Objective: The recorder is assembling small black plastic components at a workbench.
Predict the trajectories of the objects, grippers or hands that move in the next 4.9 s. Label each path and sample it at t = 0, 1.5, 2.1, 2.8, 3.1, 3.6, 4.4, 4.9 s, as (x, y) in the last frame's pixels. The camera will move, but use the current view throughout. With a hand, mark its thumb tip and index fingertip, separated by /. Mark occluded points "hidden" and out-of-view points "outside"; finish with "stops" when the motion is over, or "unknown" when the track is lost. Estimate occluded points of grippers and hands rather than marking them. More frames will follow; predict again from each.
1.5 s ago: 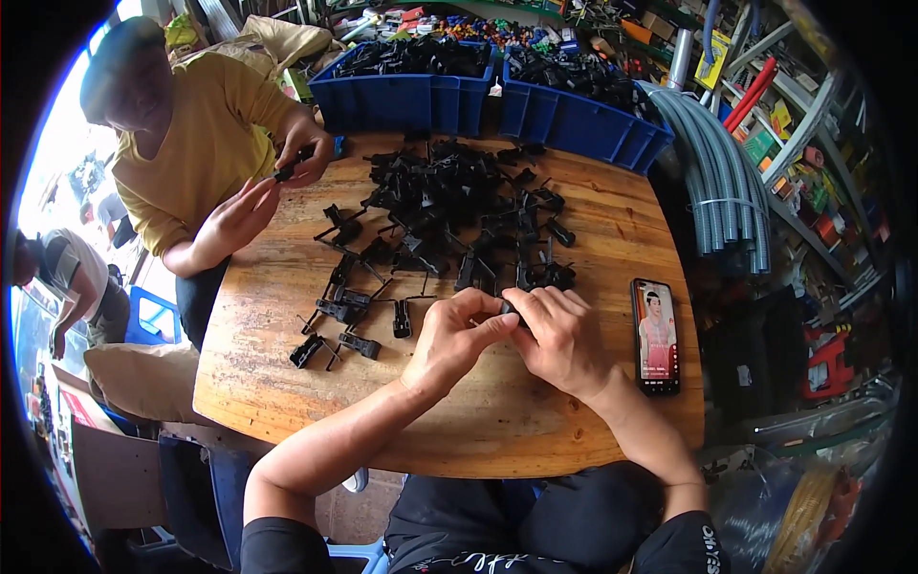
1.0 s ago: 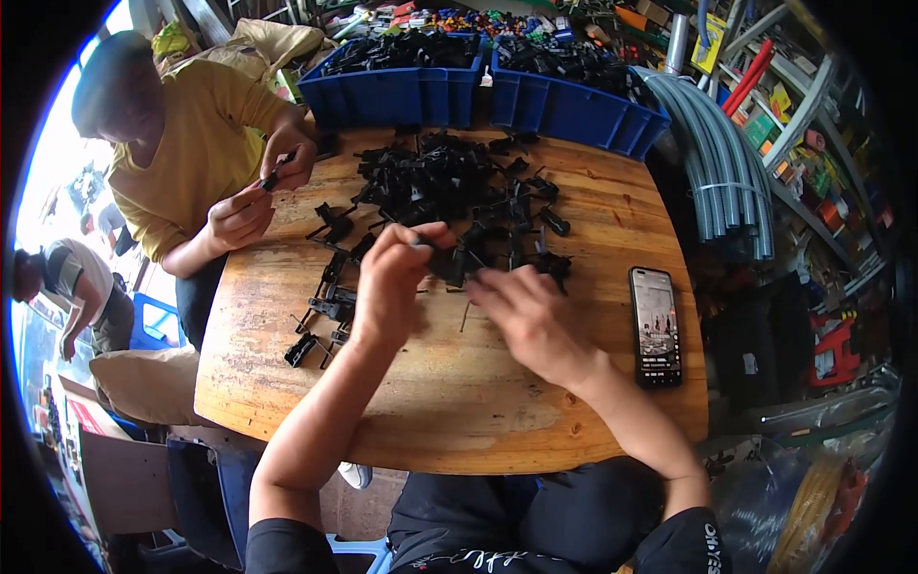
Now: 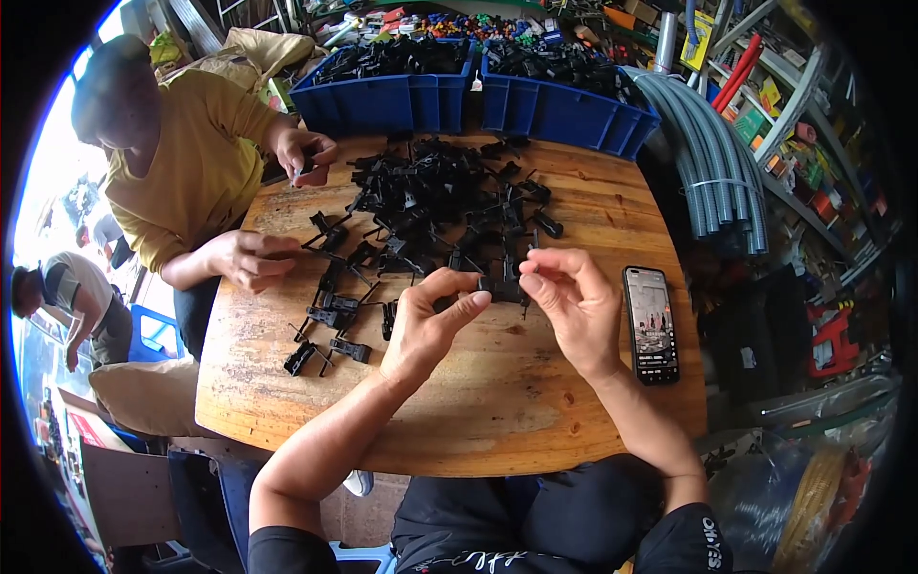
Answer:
handful of black plastic parts: (445, 303) (458, 317) (413, 292) (445, 300) (452, 325) (448, 337) (431, 303) (453, 322)
black plastic part: (502, 290) (508, 312) hidden hidden hidden hidden hidden hidden
black plastic part: hidden hidden hidden (495, 290) (490, 306) (495, 308) (439, 261) hidden
left hand: (488, 301)/(481, 287) (494, 307)/(488, 302) (422, 265)/(417, 262) (489, 303)/(478, 291) (497, 322)/(484, 304) (483, 291)/(482, 301) (434, 266)/(440, 257) (480, 292)/(481, 291)
right hand: (529, 280)/(527, 264) (494, 316)/(499, 295) (494, 301)/(489, 289) (521, 283)/(515, 272) (510, 301)/(501, 303) (498, 325)/(492, 279) (511, 300)/(512, 264) (535, 268)/(524, 244)

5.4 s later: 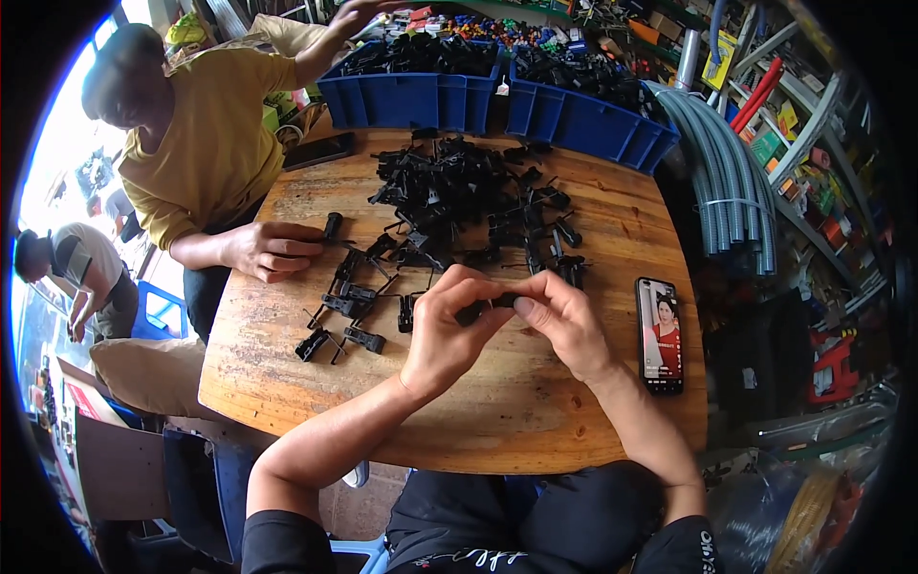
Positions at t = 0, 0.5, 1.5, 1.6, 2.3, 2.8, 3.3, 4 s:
handful of black plastic parts: (468, 313) (466, 319) (415, 266) (417, 266) (476, 318) (470, 293) (471, 305) (461, 324)
black plastic part: hidden hidden (470, 303) (479, 302) (523, 278) (502, 285) (504, 293) (499, 297)
left hand: (510, 313)/(502, 295) (496, 279)/(495, 286) (410, 222)/(416, 223) (415, 223)/(422, 223) (506, 285)/(504, 285) (503, 300)/(496, 283) (499, 306)/(493, 286) (488, 287)/(484, 294)
right hand: (522, 302)/(516, 303) (515, 332)/(517, 283) (493, 303)/(477, 289) (498, 301)/(484, 286) (551, 258)/(549, 227) (517, 284)/(510, 273) (517, 286)/(515, 286) (499, 319)/(496, 276)

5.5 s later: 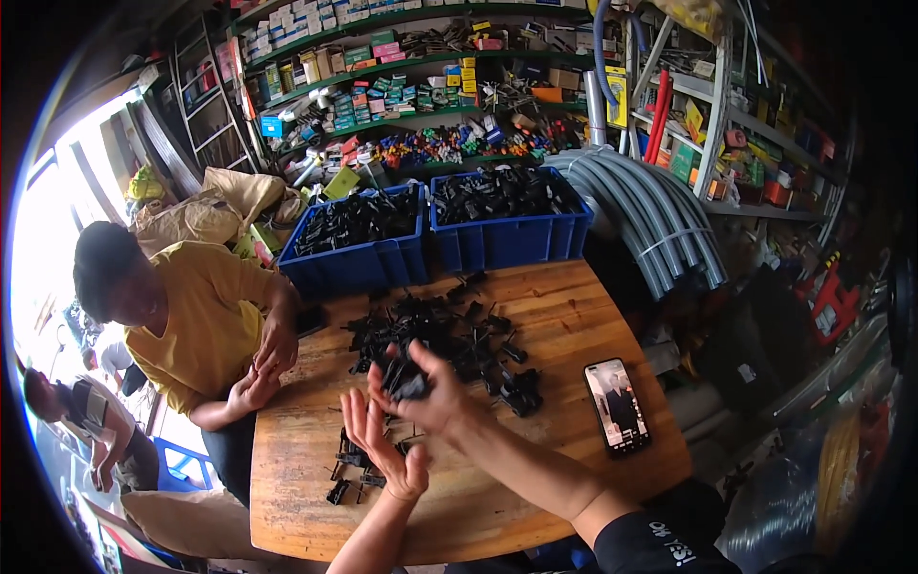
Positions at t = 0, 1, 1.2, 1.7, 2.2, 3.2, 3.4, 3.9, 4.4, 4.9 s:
black plastic part: hidden hidden hidden (509, 394) (491, 413) (475, 430) (474, 435) (470, 429) (474, 432) (420, 423)
left hand: (422, 445)/(372, 397) (474, 443)/(475, 431) (472, 438)/(473, 429) (445, 412)/(447, 405) (440, 415)/(438, 394) (470, 437)/(470, 425) (474, 445)/(470, 429) (454, 423)/(459, 424) (482, 442)/(473, 433) (421, 420)/(410, 407)
right hand: (417, 343)/(397, 350) (525, 135)/(517, 145) (529, 149)/(523, 152) (508, 398)/(498, 376) (496, 414)/(486, 392) (487, 429)/(481, 422) (484, 436)/(478, 434) (485, 455)/(474, 423) (487, 441)/(477, 422) (505, 427)/(490, 415)

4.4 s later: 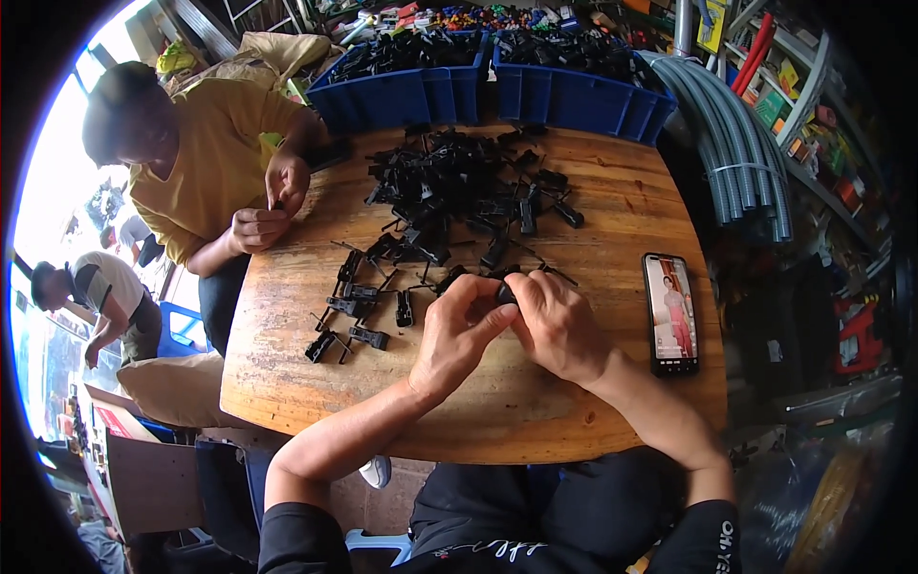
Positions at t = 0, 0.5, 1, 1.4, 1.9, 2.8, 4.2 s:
black plastic part: (503, 293) (438, 266) (462, 299) (462, 299) (465, 314) hidden hidden
black plastic part: (503, 271) (505, 278) (521, 293) (521, 286) (508, 296) (513, 300) hidden
black plastic part: hidden (494, 253) (494, 253) (494, 253) (494, 253) (494, 253) (519, 294)
left hand: (511, 307)/(501, 295) (439, 262)/(429, 243) (503, 304)/(496, 280) (510, 303)/(500, 290) (505, 316)/(501, 294) (506, 296)/(502, 300) (512, 305)/(501, 290)
right hand: (516, 309)/(511, 278) (540, 299)/(526, 277) (557, 257)/(532, 263) (543, 277)/(538, 261) (525, 299)/(516, 291) (520, 316)/(512, 273) (541, 271)/(537, 243)

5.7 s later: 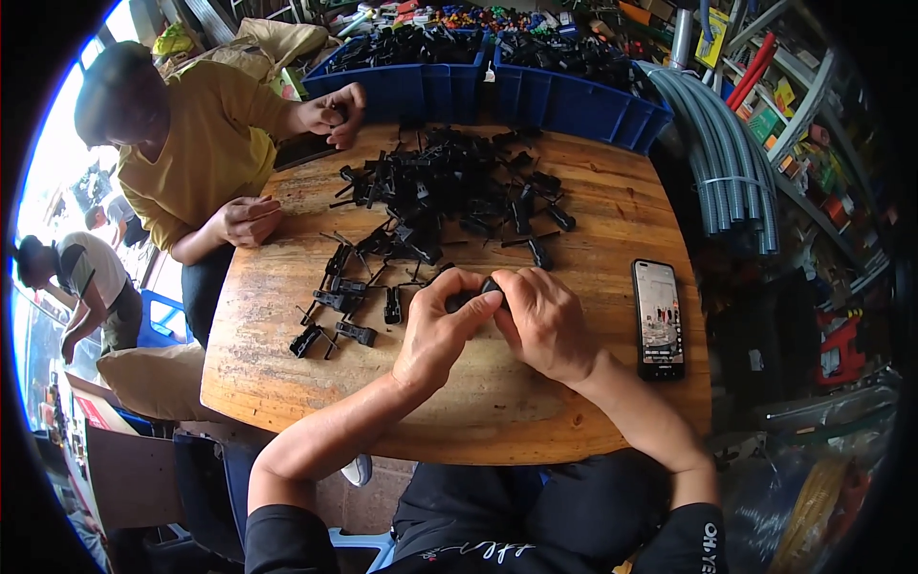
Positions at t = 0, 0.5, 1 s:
black plastic part: (489, 288) (457, 270) hidden
black plastic part: (539, 253) (544, 267) (531, 295)
left hand: (498, 297)/(490, 294) (455, 275)/(458, 258) (520, 324)/(510, 297)
right hand: (503, 301)/(501, 270) (534, 280)/(539, 251) (538, 259)/(540, 252)

